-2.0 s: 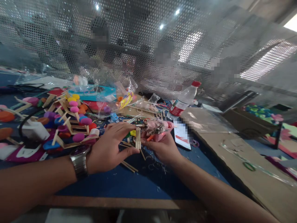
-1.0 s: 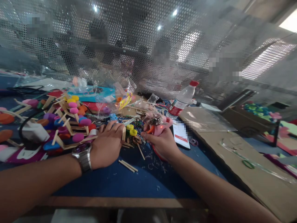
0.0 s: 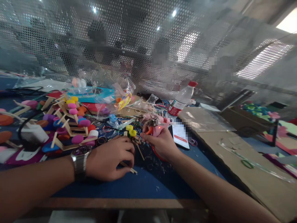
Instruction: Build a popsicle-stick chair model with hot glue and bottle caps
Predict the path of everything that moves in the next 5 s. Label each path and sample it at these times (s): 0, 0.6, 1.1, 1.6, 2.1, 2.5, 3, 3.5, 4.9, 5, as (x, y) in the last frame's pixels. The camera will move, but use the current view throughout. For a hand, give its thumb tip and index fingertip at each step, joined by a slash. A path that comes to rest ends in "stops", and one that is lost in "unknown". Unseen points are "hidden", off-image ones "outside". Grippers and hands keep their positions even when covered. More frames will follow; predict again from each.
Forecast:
pink hot glue gun: (155, 125) (156, 125) (155, 129) (152, 130) (149, 134) (144, 138) (151, 130) (155, 121) (145, 135) (146, 134)
thin wooden stick: (130, 169) (132, 171) (134, 144) (133, 141) (130, 138) (126, 137) (128, 132) (126, 134) (126, 138) (127, 137)
left hand: (130, 169)/(130, 171) (130, 166)/(136, 173) (134, 144)/(134, 144) (138, 143)/(134, 141) (141, 139)/(137, 135) (139, 138)/(132, 128) (137, 133)/(131, 129) (133, 134)/(130, 131) (138, 149)/(135, 134) (139, 149)/(136, 133)
right hand: (139, 135)/(144, 133) (139, 136)/(145, 133) (136, 144)/(142, 134) (134, 144)/(141, 139) (133, 147)/(137, 133) (130, 155)/(133, 131) (135, 149)/(137, 132) (138, 135)/(145, 131) (131, 147)/(136, 141) (131, 146)/(135, 141)

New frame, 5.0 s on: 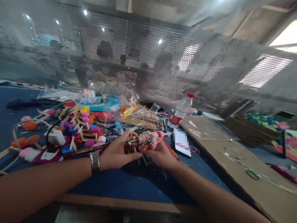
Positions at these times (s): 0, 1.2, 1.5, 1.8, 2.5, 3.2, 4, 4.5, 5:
pink hot glue gun: (149, 140) (154, 138) (162, 131) (162, 131) (165, 129) (169, 131) (162, 125) (162, 126) (158, 137)
thin wooden stick: (133, 142) (137, 144) (134, 137) (134, 136) (136, 137) (140, 146) (131, 130) (130, 129) (135, 139)
left hand: (143, 154)/(141, 139) (140, 153)/(139, 136) (138, 144)/(134, 128) (139, 145)/(134, 127) (139, 146)/(135, 128) (142, 156)/(141, 135) (135, 137)/(130, 123) (134, 136)/(130, 121) (140, 151)/(135, 130)
right hand: (137, 151)/(140, 146) (140, 149)/(142, 145) (148, 140)/(152, 141) (152, 135)/(157, 142) (156, 133)/(159, 138) (157, 134)/(160, 137) (154, 128)/(156, 138) (153, 130)/(158, 137) (148, 143)/(149, 141)

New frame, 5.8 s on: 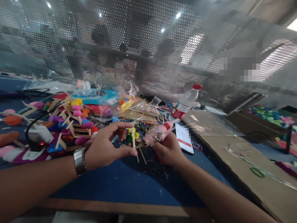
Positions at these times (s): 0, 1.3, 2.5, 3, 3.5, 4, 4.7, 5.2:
left hand: (138, 152)/(133, 126) (138, 155)/(134, 127) (139, 156)/(135, 128) (139, 157)/(135, 128) stops
right hand: (148, 141)/(146, 138) (148, 141)/(149, 138) (149, 141)/(149, 139) (148, 141)/(149, 137) (148, 140)/(149, 138) (149, 140)/(150, 140) (150, 139)/(151, 140) (151, 139)/(153, 139)

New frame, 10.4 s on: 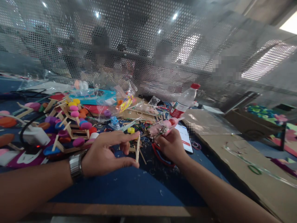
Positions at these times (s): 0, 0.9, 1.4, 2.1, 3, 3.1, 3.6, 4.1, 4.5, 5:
pink hot glue gun: (162, 128) (162, 128) (164, 127) (151, 158) (167, 156) (173, 152) (184, 151) (184, 156) (181, 156) (179, 156)
thin wooden stick: (138, 149) (138, 149) (135, 142) (130, 129) (131, 130) (131, 132) (137, 143) stops
thin wooden stick: hidden hidden hidden (137, 156) (141, 153) (143, 145) (145, 141) (143, 143) (142, 143) (140, 143)
left hand: (140, 164)/(143, 134) (140, 165)/(143, 134) (136, 156)/(136, 125) (133, 141)/(129, 116) (134, 142)/(131, 118) (135, 144)/(131, 120) (139, 156)/(140, 129) (140, 157)/(140, 128) stops
right hand: (155, 136)/(161, 140) (154, 137)/(161, 140) (150, 135)/(157, 137) (143, 166)/(142, 152) (144, 160)/(157, 153) (145, 156)/(159, 150) (145, 153)/(163, 149) (143, 156)/(162, 151) (142, 159)/(163, 154) (141, 159)/(160, 153)

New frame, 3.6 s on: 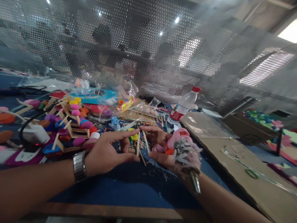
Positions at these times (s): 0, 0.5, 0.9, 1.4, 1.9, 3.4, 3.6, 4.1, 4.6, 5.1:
pink hot glue gun: (185, 154) (185, 158) (182, 158) (181, 158) (179, 161) (171, 159) (170, 159) (164, 160) stops
thin wooden stick: (146, 142) (144, 144) (143, 144) (141, 144) (140, 145) (137, 140) (137, 140) (137, 141) stops
right hand: (146, 155)/(164, 151) (144, 157)/(163, 153) (143, 160)/(163, 155) (142, 160)/(161, 155) (142, 155)/(158, 153) (141, 169)/(157, 153) (140, 168)/(157, 152) (139, 160)/(156, 153) (138, 158)/(155, 153) (138, 157)/(155, 153)

